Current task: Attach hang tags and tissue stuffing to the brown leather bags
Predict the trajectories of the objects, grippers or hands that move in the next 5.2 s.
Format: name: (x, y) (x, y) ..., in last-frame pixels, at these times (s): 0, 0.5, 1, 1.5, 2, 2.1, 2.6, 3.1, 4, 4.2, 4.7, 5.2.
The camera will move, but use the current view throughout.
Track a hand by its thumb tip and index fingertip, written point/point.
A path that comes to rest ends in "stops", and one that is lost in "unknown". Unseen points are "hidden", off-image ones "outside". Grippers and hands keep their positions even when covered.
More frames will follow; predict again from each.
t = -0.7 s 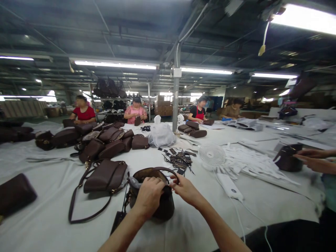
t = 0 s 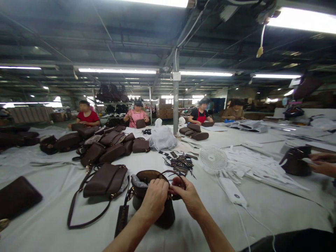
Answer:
brown leather bag: (154, 199) (154, 199) (152, 200) (148, 203) (154, 213) (155, 213) (170, 204) (158, 208) (161, 201) stops
left hand: (164, 192)/(168, 192) (170, 195)/(170, 197) (164, 191)/(166, 195) (159, 187)/(166, 189) (150, 180)/(152, 182) (149, 182)/(151, 185) (155, 193)/(153, 199) (148, 208)/(153, 197) (164, 205)/(164, 212) (168, 207)/(171, 211) (165, 205)/(166, 208) (163, 207)/(164, 199)
right hand: (170, 185)/(173, 182) (170, 182)/(168, 178) (169, 213)/(171, 181) (158, 197)/(160, 189) (164, 205)/(165, 195) (167, 206)/(169, 197) (186, 193)/(184, 182) (160, 195)/(157, 187) (166, 187)/(164, 183) (167, 189)/(167, 189) (167, 187)/(167, 190) (167, 189)/(171, 195)

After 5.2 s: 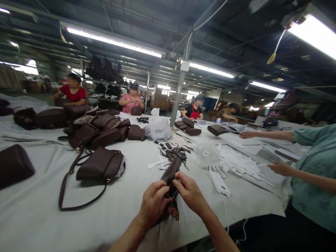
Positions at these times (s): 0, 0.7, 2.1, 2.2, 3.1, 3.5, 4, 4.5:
brown leather bag: (168, 190) (168, 195) (172, 190) (172, 189) (171, 187) (171, 195) (164, 204) (168, 205)
left hand: (168, 195)/(170, 188) (168, 194)/(167, 177) (168, 187)/(174, 184) (171, 192)/(176, 184) (165, 191)/(171, 182) (162, 187)/(167, 176) (166, 211)/(164, 181) (165, 208)/(167, 187)
right hand: (173, 179)/(176, 185) (172, 177)/(169, 179) (175, 172)/(176, 176) (176, 171)/(176, 176) (176, 173)/(174, 175) (167, 183)/(168, 182) (164, 193)/(170, 196) (161, 193)/(165, 194)

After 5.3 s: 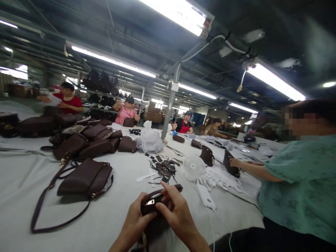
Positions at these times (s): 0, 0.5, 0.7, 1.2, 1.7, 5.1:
brown leather bag: (159, 220) (149, 203) (172, 189) (213, 164) stops
brown leather bag: (86, 179) (86, 179) (86, 179) (91, 182) (109, 191) (126, 202)
left hand: (155, 213)/(154, 203) (116, 202)/(121, 188) (77, 187)/(76, 185) (79, 179)/(79, 180) (97, 200)/(100, 198) (120, 228)/(129, 227)
right hand: (159, 205)/(158, 183) (162, 198)/(162, 189) unknown

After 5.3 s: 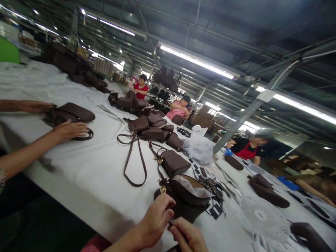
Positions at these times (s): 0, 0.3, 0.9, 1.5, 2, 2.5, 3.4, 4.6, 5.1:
brown leather bag: (183, 197) (180, 197) (177, 197) (175, 197) (176, 198) (177, 198) (177, 198) (178, 197) (180, 197)
black hang tag: (174, 248) (177, 234) (181, 211) (184, 195) (187, 197) (180, 194) (167, 189) (171, 186) (172, 184)
left hand: (173, 209)/(176, 208) (166, 197)/(169, 187) (166, 178)/(164, 169) (169, 177)/(171, 166) (167, 163)/(168, 171) (169, 171)/(172, 172) (164, 169)/(166, 171) (167, 170)/(167, 171) (166, 179)/(173, 174)
right hand: (172, 228)/(171, 239) (186, 195)/(182, 200) (174, 176)/(174, 183) (175, 171)/(177, 177) (177, 172)/(179, 178) (175, 170)/(176, 175) (169, 170)/(167, 174) (172, 168)/(171, 172) (174, 169)/(170, 169)

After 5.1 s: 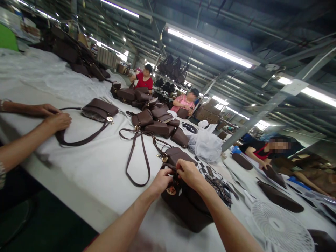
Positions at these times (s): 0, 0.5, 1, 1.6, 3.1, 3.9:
brown leather bag: (188, 204) (187, 204) (188, 202) (188, 202) (184, 202) (182, 201)
black hang tag: (178, 187) (177, 186) (178, 187) (177, 185) (164, 167) (163, 168)
left hand: (171, 180)/(179, 176) (171, 177)/(175, 176) (171, 176)/(175, 178) (168, 177)/(171, 179) (160, 167)/(159, 172) unknown
right hand: (180, 171)/(176, 171) (179, 171)/(175, 173) (179, 171)/(175, 172) (178, 173)/(174, 171) (170, 167)/(172, 169) (167, 172)/(165, 173)

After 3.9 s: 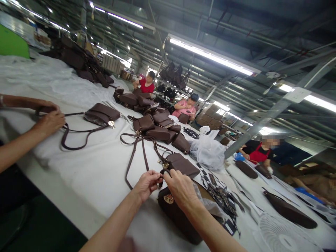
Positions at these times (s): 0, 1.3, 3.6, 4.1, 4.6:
brown leather bag: (184, 212) (195, 217) outside (199, 214) (177, 215)
black hang tag: (164, 175) (152, 215) outside hidden hidden
right hand: (168, 180)/(166, 180) (191, 197)/(182, 176) outside/(297, 215) (179, 162)/(176, 159) (213, 198)/(212, 205)

